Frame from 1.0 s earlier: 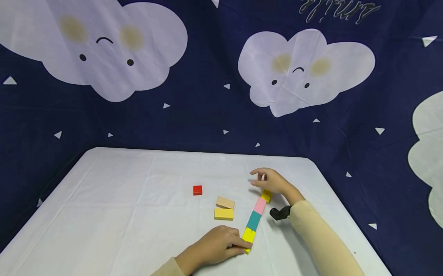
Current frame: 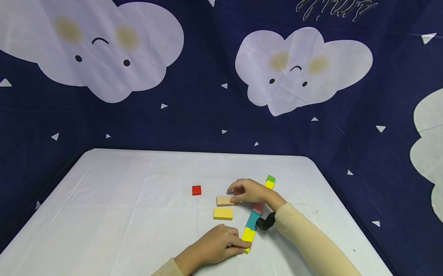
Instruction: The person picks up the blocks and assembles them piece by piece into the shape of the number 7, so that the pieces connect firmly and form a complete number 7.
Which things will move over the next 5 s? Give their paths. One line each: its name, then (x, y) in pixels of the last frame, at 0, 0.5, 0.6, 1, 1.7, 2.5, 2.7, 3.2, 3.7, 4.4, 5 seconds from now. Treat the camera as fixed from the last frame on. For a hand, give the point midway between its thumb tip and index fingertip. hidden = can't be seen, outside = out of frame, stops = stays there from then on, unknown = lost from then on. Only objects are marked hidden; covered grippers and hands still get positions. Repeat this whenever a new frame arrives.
natural wood rectangular block: (226, 201) (227, 197) (230, 192) (241, 180) (254, 175) (258, 176) (259, 176) (259, 175) (259, 175) (259, 175) hidden
pale yellow rectangular block: (223, 214) (223, 214) (223, 214) (223, 214) (223, 214) (223, 214) (223, 214) (223, 214) (223, 214) (224, 201) (235, 178)
right hand: (229, 199) (232, 199) (235, 194) (246, 184) (257, 178) (263, 176) (264, 176) (251, 173) (226, 203) (229, 203) (239, 181)

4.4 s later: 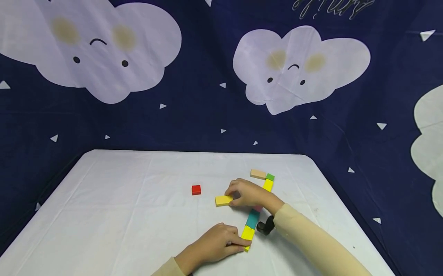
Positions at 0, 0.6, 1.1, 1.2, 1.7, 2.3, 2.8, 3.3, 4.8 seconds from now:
pale yellow rectangular block: (224, 200) (235, 177) (238, 174) (239, 174) (242, 173) (243, 173) (243, 172) (243, 172) (240, 170)
right hand: (228, 202) (239, 180) (243, 175) (244, 175) (247, 174) (248, 174) (248, 174) (247, 173) (203, 187)

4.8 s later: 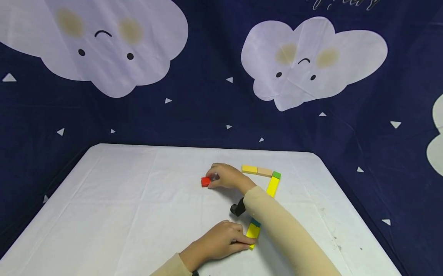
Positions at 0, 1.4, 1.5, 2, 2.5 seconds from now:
small red square block: (206, 182) (237, 168) stops
right hand: (208, 183) (238, 169) stops

